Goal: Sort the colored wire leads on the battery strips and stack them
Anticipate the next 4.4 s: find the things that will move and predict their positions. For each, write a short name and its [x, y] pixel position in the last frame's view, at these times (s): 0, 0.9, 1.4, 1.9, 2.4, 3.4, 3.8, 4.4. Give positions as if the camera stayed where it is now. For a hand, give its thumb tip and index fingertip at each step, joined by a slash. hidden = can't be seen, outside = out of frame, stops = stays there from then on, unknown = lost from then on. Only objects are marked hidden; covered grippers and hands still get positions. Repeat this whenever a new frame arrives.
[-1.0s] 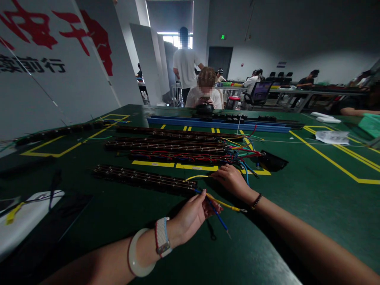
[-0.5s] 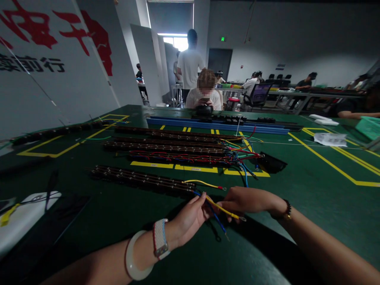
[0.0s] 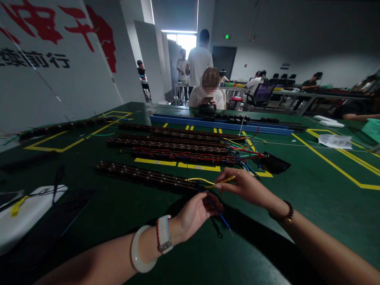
short black strip with colored wire leads: [148, 176] [146, 177] [148, 177] [148, 178] [149, 177] [166, 164] [170, 164] [182, 170]
bundle of black wired strips: [174, 147] [174, 147] [174, 147] [174, 147] [174, 147] [177, 147] [180, 148] [196, 156]
long black strip with colored wire leads: [179, 132] [179, 132] [179, 132] [179, 132] [181, 135] [182, 135] [186, 136] [202, 141]
left hand: [207, 193]/[216, 196] [213, 194]/[215, 206] [197, 202]/[188, 205] [149, 193]/[153, 170] [154, 187]/[160, 159] [176, 170]/[177, 150] [179, 172]/[179, 152] [192, 181]/[194, 158]
right hand: [216, 187]/[217, 185] [213, 174]/[211, 174] [212, 182]/[210, 183] [216, 161]/[213, 159] [199, 136]/[204, 135] [193, 137]/[202, 136] [195, 141]/[204, 137] [213, 148]/[220, 144]

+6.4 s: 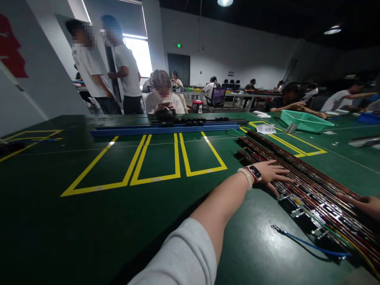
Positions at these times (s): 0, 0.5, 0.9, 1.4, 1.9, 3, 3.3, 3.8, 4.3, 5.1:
short black strip with colored wire leads: [291, 202] [276, 185] [264, 178] [211, 181] [94, 198] [95, 203] [91, 204] [95, 203] [89, 209] [79, 210]
bundle of black wired strips: [306, 186] [259, 165] stops
left hand: [278, 194]/[294, 182] [224, 207]/[231, 194] [172, 265]/[186, 245] [173, 273]/[185, 255] [171, 281]/[181, 267] [168, 225]/[167, 229] [166, 220]/[166, 226] [165, 221]/[173, 220] [166, 234]/[176, 226] [155, 212]/[163, 207]

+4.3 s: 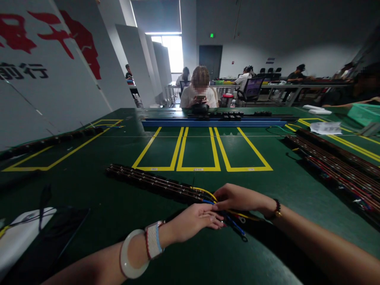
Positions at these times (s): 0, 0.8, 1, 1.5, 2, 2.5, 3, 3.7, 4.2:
short black strip with colored wire leads: [156, 182] [150, 182] [148, 182] [148, 181] stops
left hand: [219, 219]/[224, 215] [206, 197]/[211, 194] [207, 198]/[213, 200] [204, 194]/[211, 198] [205, 195]/[207, 196] [204, 195]/[208, 198] [208, 201]/[214, 201] [205, 200]/[202, 212] [184, 199]/[185, 194]
right hand: [214, 208]/[218, 212] [206, 199]/[205, 199] [209, 198]/[212, 202] [213, 181]/[207, 181] [214, 172]/[209, 173] [220, 213]/[208, 213] [175, 183]/[175, 179] [212, 188]/[209, 184] [212, 187]/[209, 185]

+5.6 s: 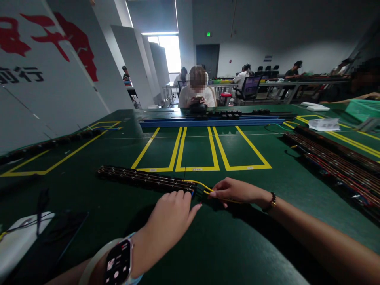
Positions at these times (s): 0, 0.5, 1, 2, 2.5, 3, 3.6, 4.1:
left hand: [200, 209]/[192, 207] [207, 198]/[212, 201] [209, 193]/[213, 194] [206, 193]/[211, 192] [210, 202]/[211, 198] [208, 198]/[212, 201] [199, 205]/[195, 215] [188, 201]/[181, 196]
right hand: [211, 195]/[214, 203] [210, 199]/[210, 204] [214, 198]/[213, 200] [226, 212]/[220, 197] [203, 174]/[204, 170] [185, 177]/[184, 176] [210, 182]/[207, 181] [210, 184]/[208, 181]

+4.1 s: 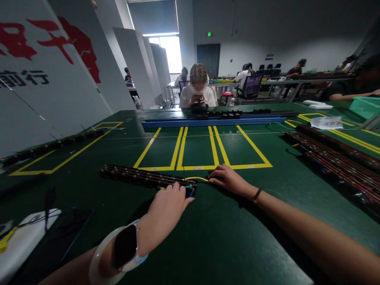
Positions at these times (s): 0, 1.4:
short black strip with colored wire leads: [148, 178] [156, 173]
left hand: [189, 199]/[182, 194] [191, 193]/[189, 190]
right hand: [211, 182]/[208, 180] [219, 166]/[220, 166]

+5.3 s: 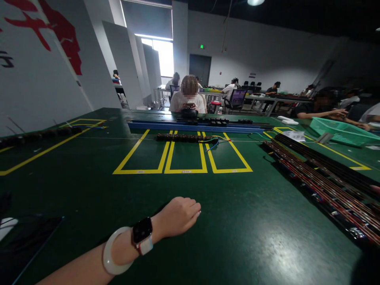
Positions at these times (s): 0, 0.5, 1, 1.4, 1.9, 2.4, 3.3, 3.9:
long black strip with colored wire leads: hidden hidden hidden [189, 171] [147, 181] [151, 181] [80, 187] [74, 189]
left hand: [199, 214]/[196, 216] [199, 216]/[195, 217] [199, 225]/[197, 222] [200, 239]/[198, 233] [199, 235]/[198, 229] [199, 231]/[197, 226] stops

